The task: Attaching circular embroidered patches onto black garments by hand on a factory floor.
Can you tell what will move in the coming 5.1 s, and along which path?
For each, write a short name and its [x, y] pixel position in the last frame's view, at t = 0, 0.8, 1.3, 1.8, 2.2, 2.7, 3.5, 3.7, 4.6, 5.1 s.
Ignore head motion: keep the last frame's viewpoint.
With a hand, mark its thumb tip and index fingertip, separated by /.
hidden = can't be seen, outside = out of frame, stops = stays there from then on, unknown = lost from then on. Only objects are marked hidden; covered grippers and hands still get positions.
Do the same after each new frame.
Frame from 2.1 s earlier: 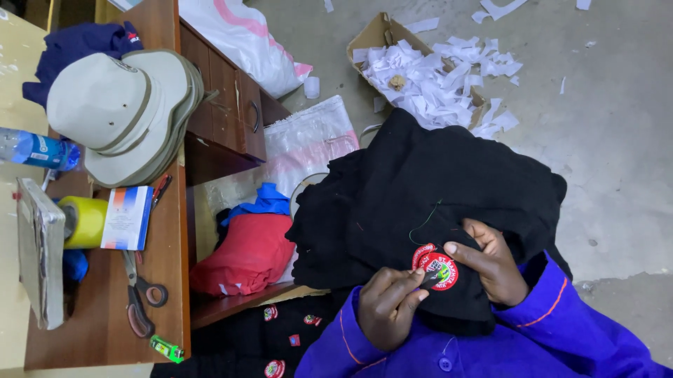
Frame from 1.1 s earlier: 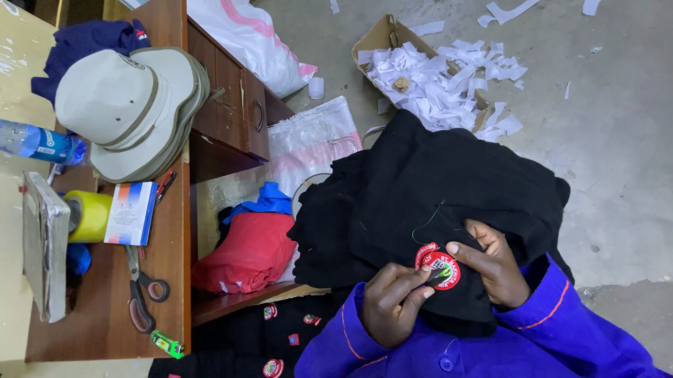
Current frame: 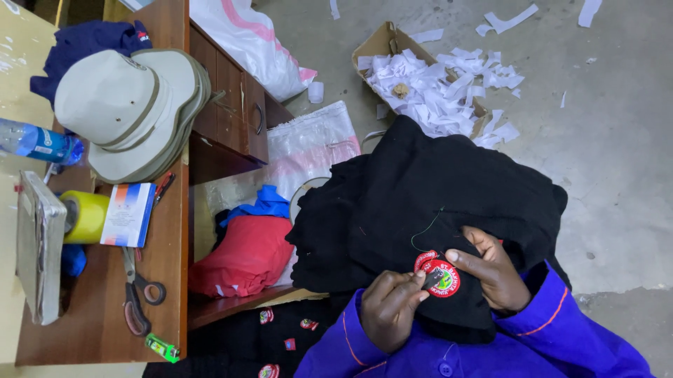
small purple-handled thread snips: [425, 282] [426, 283] [428, 282] [426, 283] [427, 282] [418, 284] [414, 276] [415, 279] [414, 274] [410, 273]
left hand: [425, 292]/[423, 280] [426, 296]/[424, 278] [428, 294]/[426, 275] [426, 294]/[425, 279] [426, 289]/[427, 277] [418, 295]/[417, 275] [420, 285]/[421, 268] [420, 287]/[422, 273] [422, 277]/[427, 269] [414, 281]/[414, 264]
right hand: [452, 255]/[460, 256] [453, 254]/[458, 255] [452, 255]/[461, 257] [452, 256]/[461, 259] [453, 256]/[460, 257] [456, 260]/[444, 244] stops

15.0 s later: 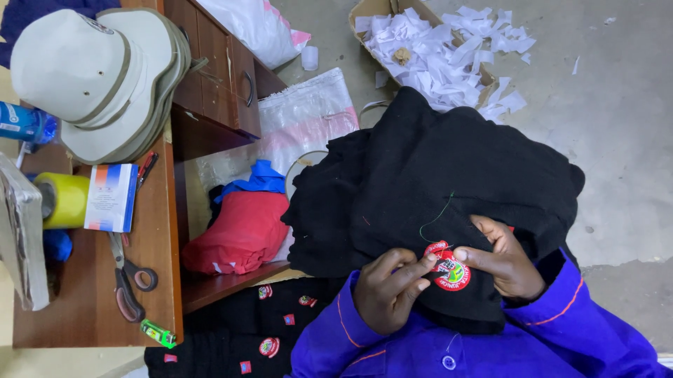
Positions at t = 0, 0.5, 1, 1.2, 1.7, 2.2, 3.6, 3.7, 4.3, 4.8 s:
small purple-handled thread snips: [426, 274] [424, 274] [425, 274] [425, 275] [423, 273] [424, 268] [422, 261] [423, 260] [401, 248] [406, 249]
left hand: [426, 281]/[434, 258] [426, 280]/[434, 258] [426, 280]/[433, 258] [426, 281]/[432, 261] [425, 278]/[428, 258] [422, 272]/[432, 259] [428, 267]/[426, 244] [428, 266]/[426, 244] [413, 249]/[412, 227] [381, 226]/[384, 196]
right hand: [458, 254]/[459, 246] [458, 256]/[453, 241] [458, 254]/[453, 240] [458, 255]/[451, 240] [457, 255]/[450, 239] [457, 253]/[457, 243] [465, 250]/[473, 249] [464, 251]/[470, 248] [474, 270]/[449, 227] [535, 230]/[439, 223]

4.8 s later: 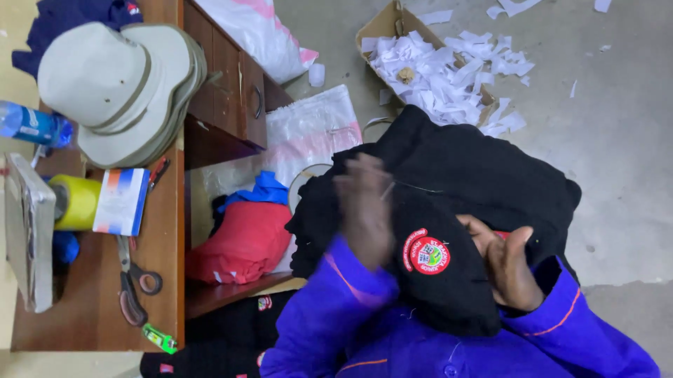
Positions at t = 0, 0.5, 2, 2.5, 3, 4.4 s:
small purple-handled thread snips: [407, 251] [412, 251] [396, 248] [393, 247] [402, 246] [413, 275]
left hand: [384, 230]/[386, 201] [418, 272]/[430, 248] [407, 264]/[408, 241] [404, 259]/[401, 238] [418, 250]/[414, 235] [428, 284]/[416, 264]
right hand: [530, 232]/[439, 227] [479, 249]/[453, 218] [462, 253]/[441, 240] [454, 262]/[435, 237] [453, 266]/[441, 246] [455, 243]/[444, 251]

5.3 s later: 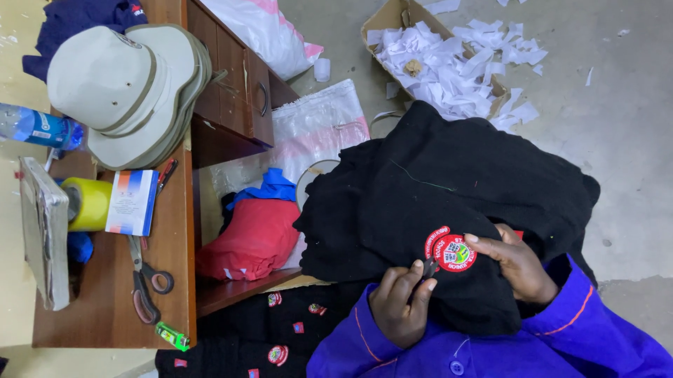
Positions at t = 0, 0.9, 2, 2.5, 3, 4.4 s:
small purple-handled thread snips: [425, 275] [428, 278] [423, 268] [432, 269] [440, 277] [441, 270]
left hand: [431, 284]/[420, 269] [438, 288]/[428, 264] [427, 278]/[432, 260] [433, 275]/[436, 261] [444, 287]/[439, 263] [443, 280]/[437, 261]

